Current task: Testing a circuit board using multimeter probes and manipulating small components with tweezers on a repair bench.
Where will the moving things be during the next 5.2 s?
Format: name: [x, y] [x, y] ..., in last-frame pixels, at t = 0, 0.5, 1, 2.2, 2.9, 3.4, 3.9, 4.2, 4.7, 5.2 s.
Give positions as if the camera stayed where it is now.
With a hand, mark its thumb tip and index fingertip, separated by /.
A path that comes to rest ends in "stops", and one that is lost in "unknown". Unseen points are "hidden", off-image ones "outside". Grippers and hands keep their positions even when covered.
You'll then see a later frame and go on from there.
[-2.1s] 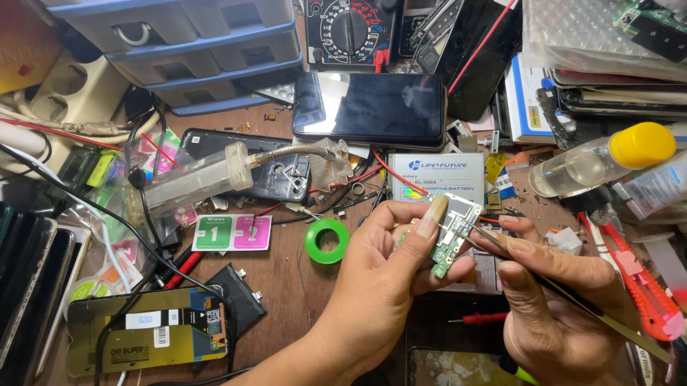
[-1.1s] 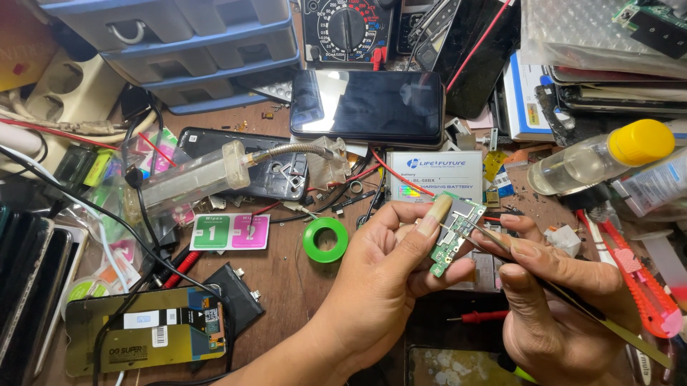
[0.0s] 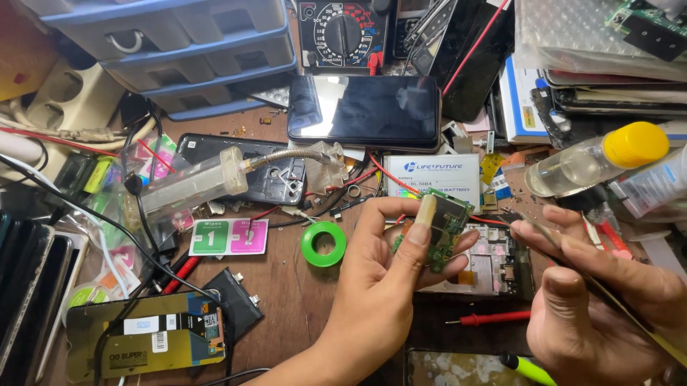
small green circuit board: [440, 228] [431, 226] [432, 228] [444, 227] [452, 240] [453, 244] [451, 245] [454, 249] [449, 235] [425, 216]
metal tweezers: [608, 295] [559, 299] [553, 294] [591, 263] [527, 275] [515, 254] [510, 263] [511, 261] [553, 246] [587, 224]
left hand: [426, 226]/[428, 216] [413, 216]/[418, 209] [416, 220]/[421, 215] [415, 221]/[434, 214] [436, 231]/[448, 223] [442, 233]/[451, 227] [438, 232]/[450, 227] [441, 235]/[456, 227] [426, 219]/[436, 218] [396, 205]/[408, 203]
right hand: [554, 270]/[538, 226] [496, 267]/[502, 250] [491, 262]/[499, 244] [558, 242]/[529, 228] [481, 249]/[478, 250] [481, 245]/[482, 245] [482, 246]/[468, 244] [481, 251]/[480, 254] [526, 244]/[515, 247] [555, 204]/[553, 206]

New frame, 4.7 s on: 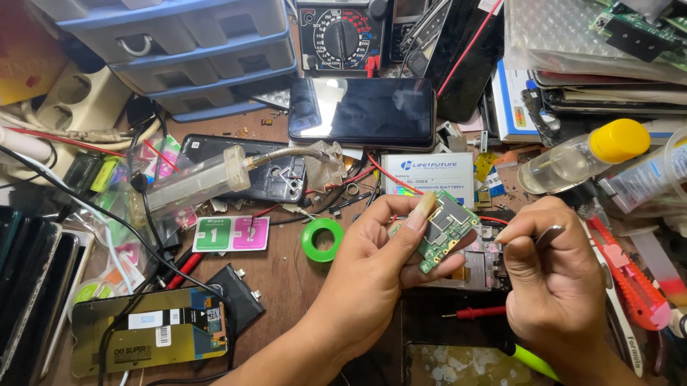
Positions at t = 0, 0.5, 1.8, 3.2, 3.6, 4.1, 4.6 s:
small green circuit board: [444, 228] [421, 211] [430, 208] [448, 221] [456, 228] [460, 230] [463, 231]
metal tweezers: [543, 238] [576, 218] [590, 240] [529, 233] [524, 234] [522, 231] [520, 239]
left hand: [422, 213]/[432, 213] [393, 200]/[405, 199] [421, 225]/[418, 188] [448, 238]/[440, 200] [444, 240]/[439, 205] [455, 253]/[456, 210] [462, 258]/[470, 216]
right hand: [517, 236]/[508, 240] [545, 198]/[543, 201] [551, 196]/[558, 191] [491, 230]/[475, 221] [488, 231]/[477, 224] [485, 234]/[480, 243] [489, 236]/[485, 239]

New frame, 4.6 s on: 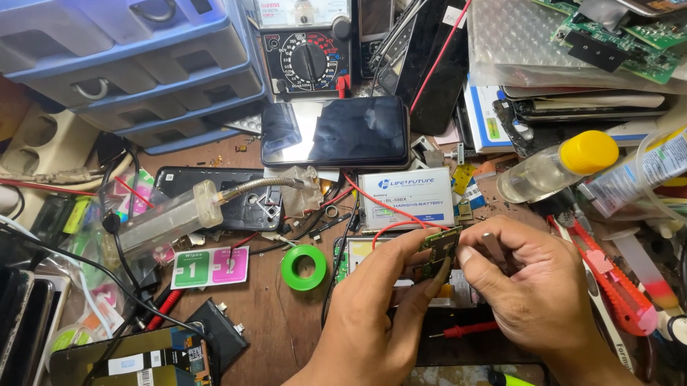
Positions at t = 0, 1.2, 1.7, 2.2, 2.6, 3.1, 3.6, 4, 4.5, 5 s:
small green circuit board: [435, 249] [435, 264] [434, 267] [428, 266] [427, 264] [430, 265] [434, 244] [421, 251] [411, 254] [395, 258]
metal tweezers: [495, 251] [502, 252] [498, 255] [526, 242] [572, 216] [549, 241] [534, 267] [506, 246] [565, 248] [542, 259]
left hand: [430, 280]/[436, 238] [425, 282]/[418, 238] [420, 266]/[421, 234] [414, 261]/[422, 237] [412, 259]/[418, 236] [412, 255]/[425, 231] [376, 231]/[431, 237] [403, 245]/[409, 236] [397, 239]/[407, 235] [394, 244]/[396, 217]
right hand: [465, 250]/[460, 253] [464, 253]/[460, 268] [466, 257]/[467, 281] [489, 251]/[480, 260] [542, 227]/[523, 245] [515, 222]/[507, 209] [478, 248]/[475, 239] [458, 259]/[453, 246] [634, 232]/[533, 224] [474, 256]/[480, 241]

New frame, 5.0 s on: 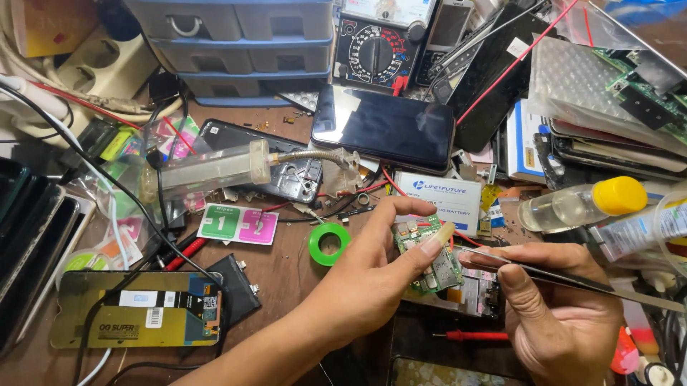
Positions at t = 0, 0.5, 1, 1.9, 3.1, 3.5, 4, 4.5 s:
metal tweezers: [571, 281] [561, 278] [560, 278] [548, 270] stops
left hand: [436, 239]/[434, 218] [442, 234]/[425, 227] [441, 238]/[433, 229] [443, 241]/[437, 233] [436, 246]/[433, 232] [437, 247]/[435, 232] [438, 251]/[441, 238] [445, 242]/[441, 235]
right hand: [506, 267]/[512, 254] [491, 265]/[491, 259] [487, 264]/[490, 259] [481, 264]/[477, 262] [481, 262]/[481, 255] [481, 263]/[480, 261] [478, 267]/[475, 264] [491, 263]/[487, 263]

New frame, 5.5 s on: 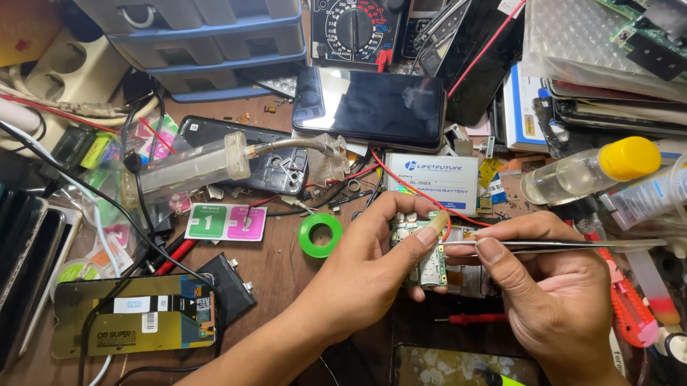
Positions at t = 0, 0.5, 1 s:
right hand: [486, 244]/[482, 244] [481, 244]/[473, 246] [475, 250]/[463, 248]

